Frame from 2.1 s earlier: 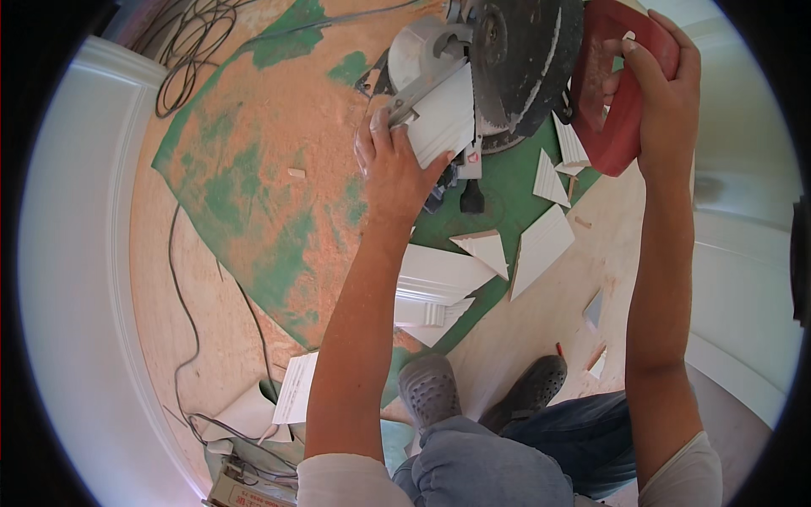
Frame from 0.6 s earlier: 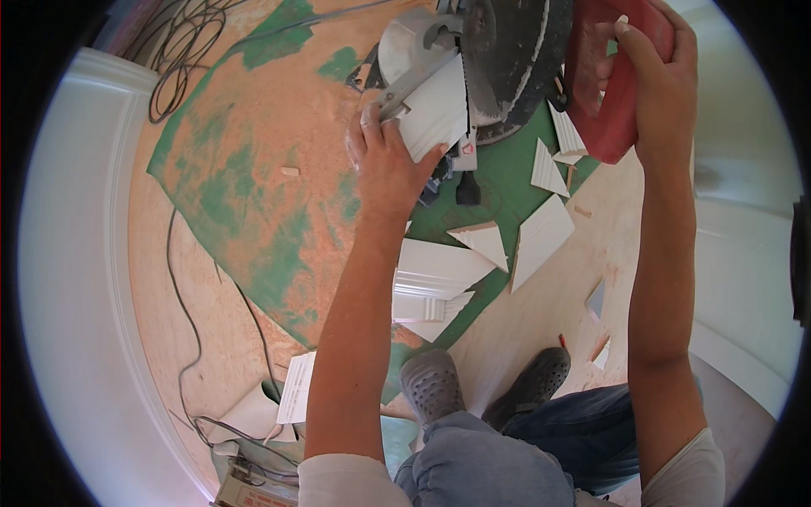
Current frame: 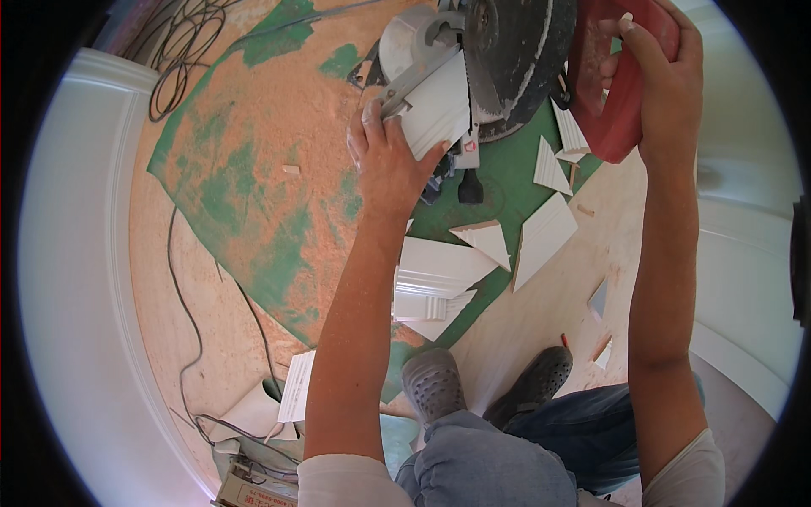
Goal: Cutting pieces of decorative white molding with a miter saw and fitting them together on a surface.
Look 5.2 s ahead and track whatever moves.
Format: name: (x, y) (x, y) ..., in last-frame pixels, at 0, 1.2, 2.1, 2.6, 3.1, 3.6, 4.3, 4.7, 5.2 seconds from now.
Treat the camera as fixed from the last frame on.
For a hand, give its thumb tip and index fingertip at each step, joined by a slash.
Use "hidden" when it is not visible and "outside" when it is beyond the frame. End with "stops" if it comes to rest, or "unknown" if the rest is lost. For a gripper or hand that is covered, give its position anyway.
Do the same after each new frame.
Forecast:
miter saw with red handle: (532, 53) (531, 59) (535, 49) (532, 58) (531, 60) (530, 63) (516, 80) (507, 84) (504, 83)
right hand: (630, 27)/outside (633, 26)/outside (637, 10)/outside (637, 21)/outside (636, 31)/outside (630, 43)/(654, 9) (617, 68)/(649, 44) (604, 78)/(635, 59) (596, 94)/(626, 75)

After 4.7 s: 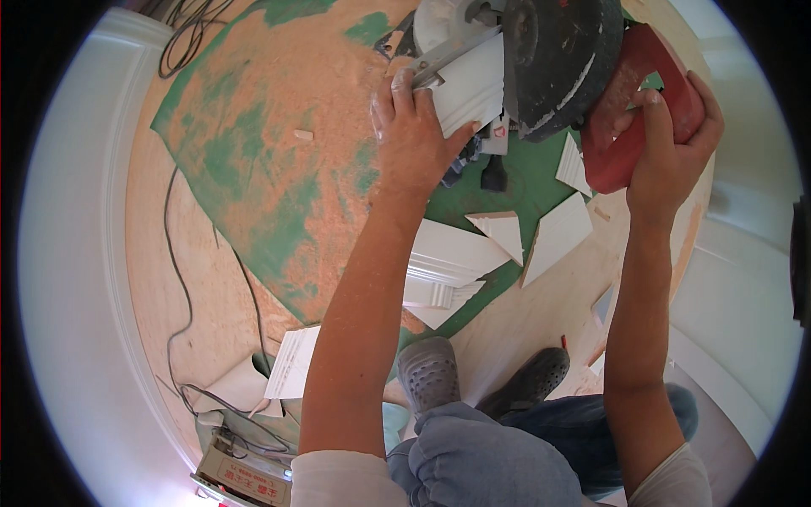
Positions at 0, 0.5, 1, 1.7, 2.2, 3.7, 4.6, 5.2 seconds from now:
miter saw with red handle: (570, 71) (565, 70) (573, 56) (569, 39) outside (669, 17) hidden hidden
notched white molding piece: (469, 87) (469, 88) (471, 87) (466, 87) (454, 95) (557, 311) (642, 438) (554, 483)
red pencil: (564, 342) (564, 342) (564, 342) (564, 342) (564, 342) (548, 338) (616, 487) outside
left hand: (472, 127)/(423, 92) (469, 128)/(423, 92) (469, 128)/(424, 90) (466, 128)/(424, 92) (454, 136)/(413, 100) (536, 333)/(533, 292) (644, 435)/(657, 418) (560, 485)/(576, 476)
right hand: (650, 87)/(680, 74) (639, 100)/(669, 88) (640, 100)/(673, 87) (650, 85)/(678, 72) unknown

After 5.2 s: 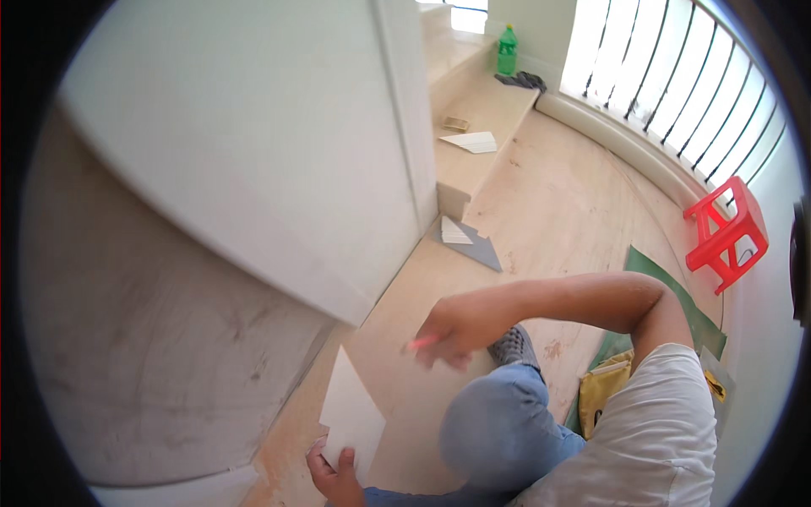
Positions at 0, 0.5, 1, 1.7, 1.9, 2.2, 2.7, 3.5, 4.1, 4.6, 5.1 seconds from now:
notched white molding piece: (350, 416) (454, 216) (453, 188) (451, 185) (454, 183) (455, 187) (456, 193) (456, 184) stops
red pencil: (424, 342) (482, 146) (479, 150) (475, 158) (479, 160) (481, 164) (477, 155) stops
left hand: (348, 448)/(320, 438) (447, 234)/(436, 223) (475, 206)/(454, 187) (471, 183)/(454, 169) (472, 185)/(455, 170) (467, 185)/(453, 171) (453, 172)/(435, 160) (455, 168)/(433, 155) (444, 168)/(434, 153) stops
right hand: (428, 357)/(435, 368) (483, 152)/(479, 147) (481, 153)/(476, 145) (474, 157)/(472, 150) (478, 160)/(476, 152) (478, 163)/(474, 152) (472, 163)/(464, 152) stops

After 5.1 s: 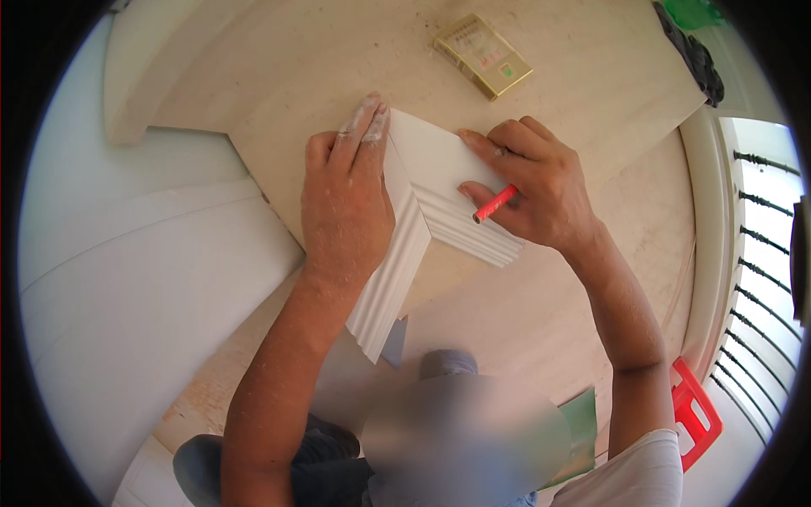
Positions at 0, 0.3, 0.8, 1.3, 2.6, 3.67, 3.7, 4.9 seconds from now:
red pencil: (495, 203) (495, 202) (479, 195) (481, 196) stops
left hand: (368, 162)/(383, 115) (370, 161)/(383, 115) (366, 157)/(361, 107) (367, 164)/(389, 115) (367, 158)/(382, 110) (372, 162)/(382, 110) (372, 162)/(382, 109) (369, 153)/(363, 118)
right hand: (475, 190)/(470, 139) (475, 189)/(472, 138) (463, 182)/(455, 130) stops

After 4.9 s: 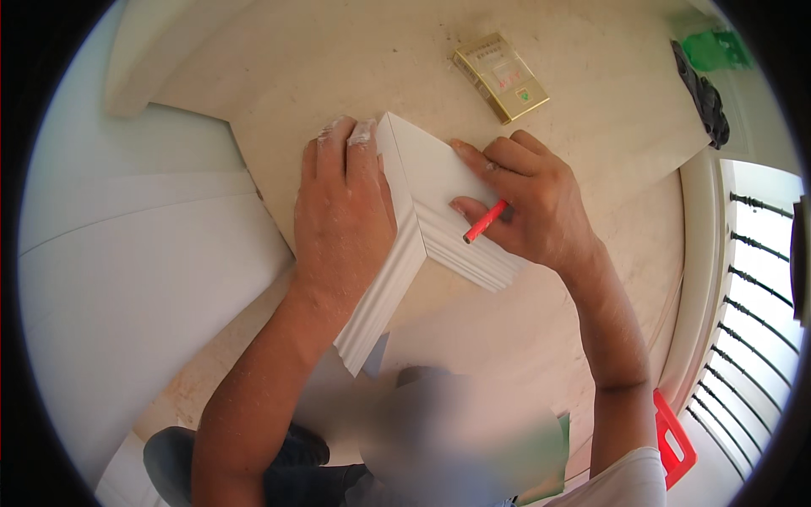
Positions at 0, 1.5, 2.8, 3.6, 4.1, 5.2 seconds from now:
notched white molding piece: (390, 256) (388, 262) (386, 258) (388, 258) (386, 251) (371, 247)
red pencil: (485, 221) (482, 209) (477, 200) (478, 204) (473, 208) (438, 188)
left hand: (371, 161)/(370, 125) (375, 169)/(392, 120) (369, 159)/(386, 112) (369, 161)/(368, 118) (371, 167)/(381, 111) (385, 153)/(378, 121)
right hand: (466, 205)/(462, 150) (461, 195)/(463, 149) (461, 189)/(459, 143) (464, 193)/(461, 143) (462, 194)/(456, 143) (435, 192)/(435, 141)

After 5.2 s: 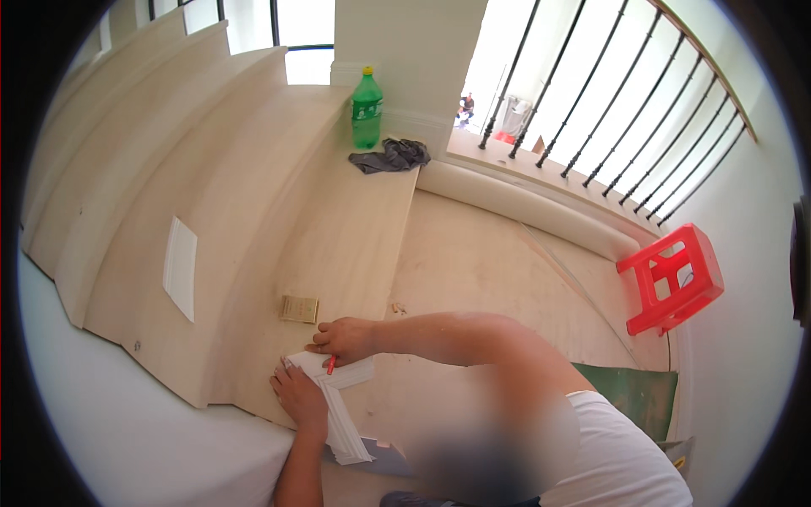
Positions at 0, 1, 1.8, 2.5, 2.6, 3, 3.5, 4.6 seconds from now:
notched white molding piece: (333, 412) (335, 408) (335, 407) (336, 410) (338, 411) (317, 403) stops
left hand: (299, 371)/(284, 361) (300, 370)/(292, 362) (303, 382)/(286, 362) (303, 378)/(294, 371) (301, 376)/(294, 370) (359, 417)/(343, 404) (364, 415)/(330, 395) (356, 410)/(327, 383)
right hand: (331, 367)/(310, 348) (336, 364)/(323, 349) (331, 364)/(302, 351) (331, 362)/(300, 364) stops

